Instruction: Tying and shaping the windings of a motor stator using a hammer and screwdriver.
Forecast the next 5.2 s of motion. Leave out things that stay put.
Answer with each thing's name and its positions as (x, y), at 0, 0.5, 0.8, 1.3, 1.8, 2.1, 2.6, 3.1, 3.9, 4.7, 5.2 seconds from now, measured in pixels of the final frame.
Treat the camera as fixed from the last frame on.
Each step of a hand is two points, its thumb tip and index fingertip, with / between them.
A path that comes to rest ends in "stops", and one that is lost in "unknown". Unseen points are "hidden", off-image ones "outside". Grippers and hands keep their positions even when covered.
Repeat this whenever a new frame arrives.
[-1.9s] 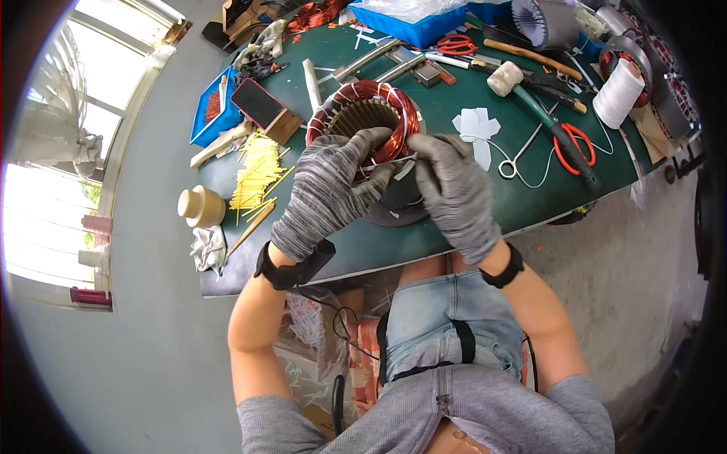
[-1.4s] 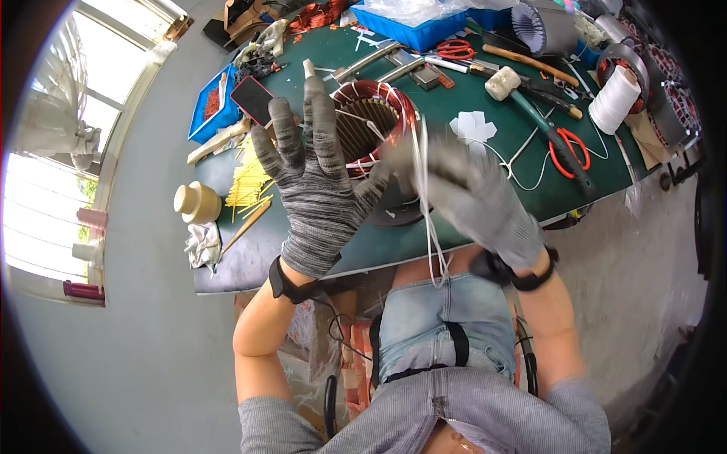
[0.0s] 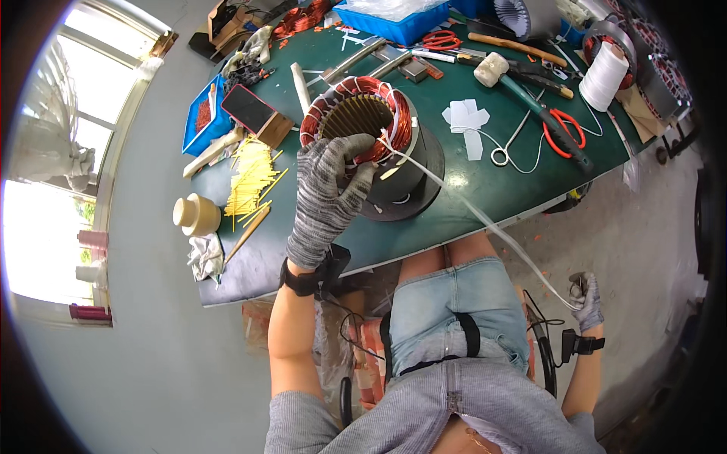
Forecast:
motor stator with copper windings: (363, 132) (356, 138) (367, 134) (355, 136) (370, 129) (356, 134) (359, 126) (365, 127) (358, 129) (380, 126) (368, 129)
white binding cord: (477, 212) (431, 213) (423, 177) (496, 209) (491, 185) (420, 197) (417, 224) (421, 237) (392, 149) (380, 144) (480, 216)
left hand: (365, 168)/(366, 143) (360, 164)/(360, 142) (371, 166)/(371, 142) (358, 163)/(360, 138) (386, 165)/(403, 153) (365, 175)/(370, 144) (383, 166)/(365, 147) (364, 164)/(359, 145) (377, 162)/(374, 134) (379, 148)/(331, 93) (375, 164)/(373, 129)
right hand: (587, 271)/(574, 280) (484, 207)/(489, 183) (444, 216)/(453, 209) (594, 311)/(594, 306) (397, 9)/outside (407, 142)/(412, 127) (407, 145)/(396, 153) (411, 152)/(406, 177) (402, 171)/(401, 120) (378, 141)/(360, 115) (599, 260)/(598, 251)

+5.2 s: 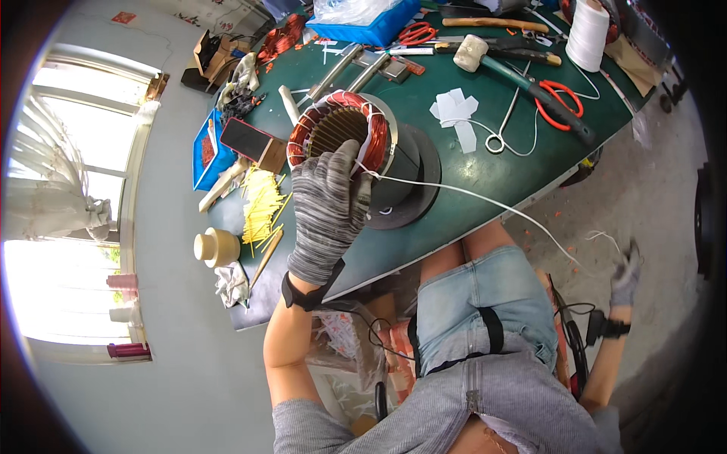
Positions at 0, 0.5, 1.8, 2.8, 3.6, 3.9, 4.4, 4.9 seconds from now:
motor stator with copper windings: (350, 145) (344, 153) (356, 148) (344, 157) (345, 157) (352, 156) (350, 157) (346, 162)
white binding cord: (494, 202) (440, 209) (436, 180) (431, 183) (415, 220) (415, 220) (425, 183) (382, 183)
left hand: (364, 177)/(354, 145) (360, 183)/(350, 145) (368, 185)/(356, 159) (365, 188)/(352, 162) (376, 183)/(361, 152) (380, 182)/(362, 150) (387, 184)/(363, 149) (388, 179)/(302, 121)
right hand: (621, 229)/(619, 218) (325, 108)/(313, 94) (410, 103)/(380, 80) (468, 184)/(453, 142) (449, 198)/(428, 150) (452, 194)/(446, 165) (441, 194)/(440, 195) (360, 152)/(330, 118)

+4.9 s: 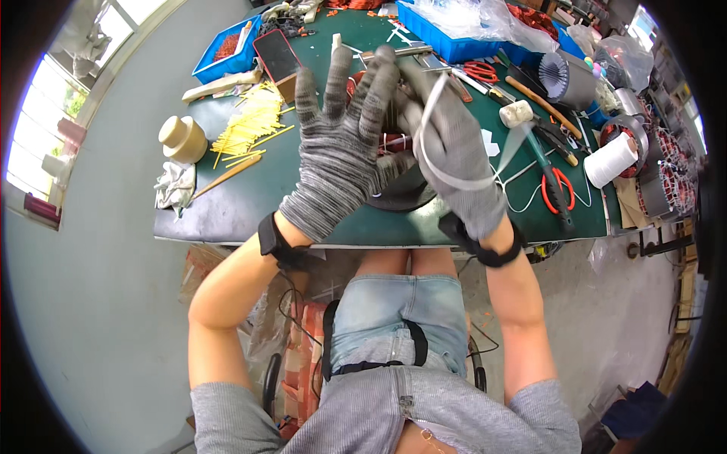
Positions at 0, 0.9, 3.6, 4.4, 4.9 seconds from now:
motor stator with copper windings: (394, 125) (382, 123) (393, 116) (387, 119) (380, 111)
white binding cord: (429, 159) (422, 177) (437, 211) (421, 186) (393, 194)
left hand: (411, 162)/(391, 65) (394, 152)/(397, 117) (402, 154)/(401, 118) (383, 156)/(392, 124) (374, 152)/(374, 133)
right hand: (418, 124)/(416, 81) (429, 179)/(433, 177) (492, 249)/(489, 241) (438, 209)/(412, 201) (421, 149)/(416, 160)

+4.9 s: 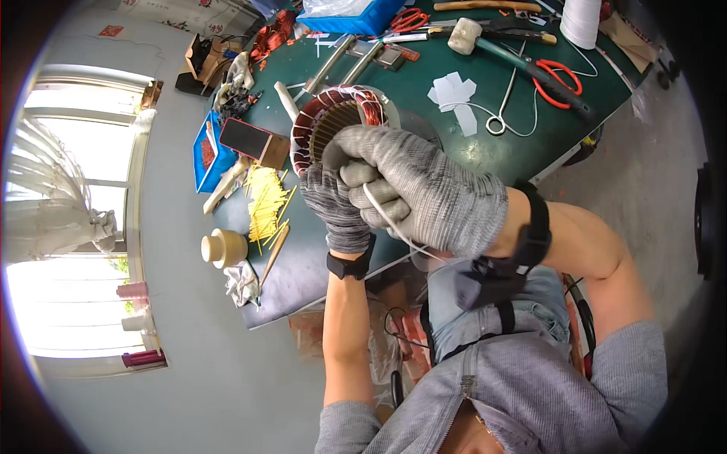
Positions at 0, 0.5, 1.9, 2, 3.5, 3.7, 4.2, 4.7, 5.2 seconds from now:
motor stator with copper windings: (346, 136) (359, 137) stops
white binding cord: (386, 216) (436, 166) (431, 176) (430, 178) (447, 196) (425, 152) (415, 151) (534, 157) (431, 179)
left hand: (366, 173)/(354, 158) (381, 169)/(369, 153) (383, 166)/(368, 150) (382, 165)/(367, 149) (382, 169)/(370, 153) (376, 167)/(365, 153) (377, 170)/(363, 155) (375, 172)/(362, 155) (370, 175)/(362, 158)
right hand: (383, 163)/(384, 176) (425, 87)/(406, 72) (387, 108)/(360, 114) (387, 108)/(362, 114) (483, 288)/(461, 282) (455, 94)/(423, 74) (432, 102)/(400, 86) (637, 210)/(633, 185) (513, 142)/(508, 118)

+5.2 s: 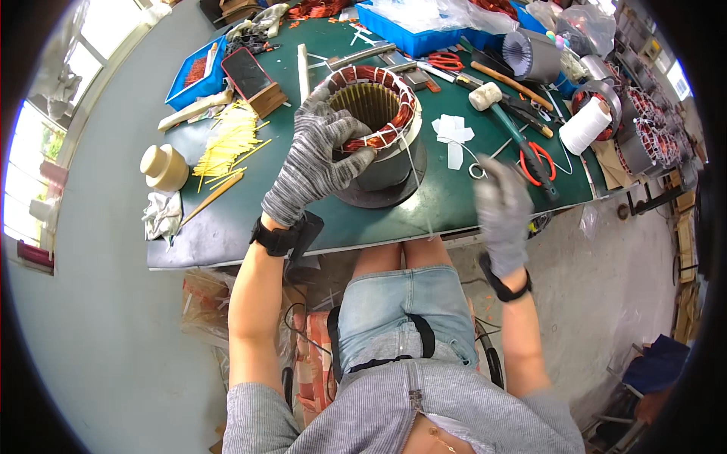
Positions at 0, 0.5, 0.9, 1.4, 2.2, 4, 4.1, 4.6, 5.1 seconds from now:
white binding cord: (416, 182) (410, 190) (417, 188) (409, 191) (410, 192) (421, 158) (426, 147) (398, 171) (386, 195)
left hand: (364, 154)/(364, 136) (378, 153)/(375, 136) (383, 156)/(379, 139) (384, 156)/(379, 136) (383, 155)/(379, 138) (359, 160)/(365, 137) (357, 165)/(360, 145) (390, 224)/(357, 185) (370, 220)/(368, 202)
right hand: (490, 185)/(492, 166) (425, 163)/(420, 160) (433, 142)/(429, 139) (433, 146)/(426, 139) (424, 147)/(416, 120) (428, 126)/(439, 118) (446, 106)/(448, 111) (396, 216)/(380, 189) (436, 89)/(432, 67)

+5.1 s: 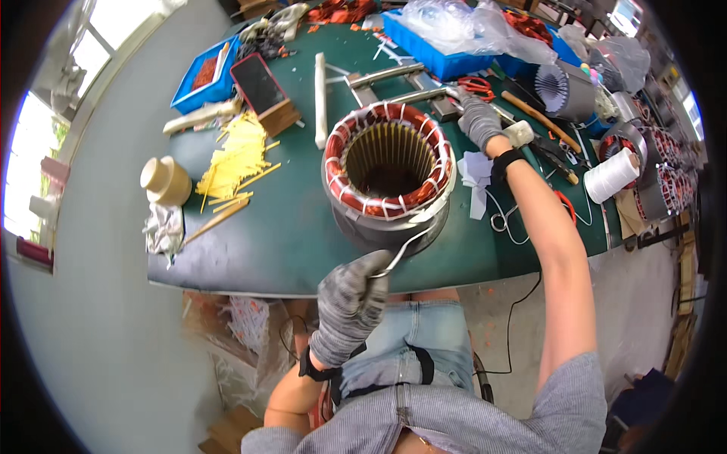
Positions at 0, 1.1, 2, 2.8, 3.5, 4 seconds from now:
white binding cord: (403, 247) (488, 212) (491, 215) (294, 266) (346, 269) hidden
orange-red lighter: hidden (452, 202) (452, 205) (441, 206) (477, 187) (419, 304)
left hand: (384, 275)/(384, 256) (512, 254)/(515, 233) (514, 254)/(512, 248) (270, 270)/(276, 258) (322, 266)/(335, 261) (393, 303)/(392, 287)
right hand: (462, 116)/(460, 92) (438, 208)/(455, 195) (439, 211)/(454, 196) (435, 205)/(455, 190) (442, 188)/(470, 180) (407, 302)/(405, 282)

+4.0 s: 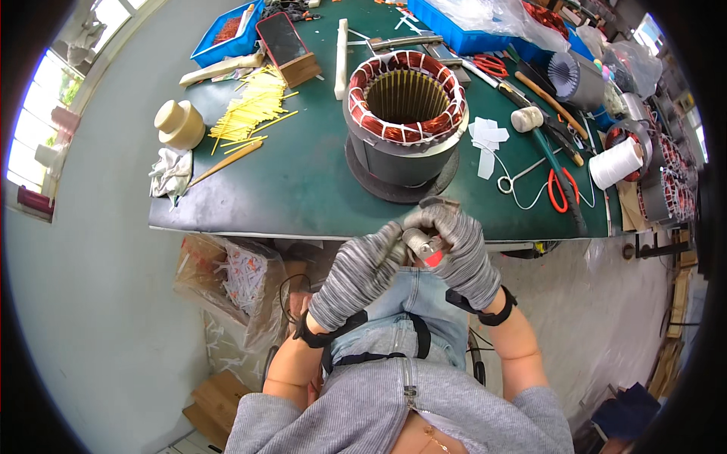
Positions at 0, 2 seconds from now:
orange-red lighter: (425, 249) (478, 120)
left hand: (398, 246)/(399, 231) (362, 106)/(347, 73)
right hand: (413, 244)/(413, 222) (509, 147)/(516, 124)

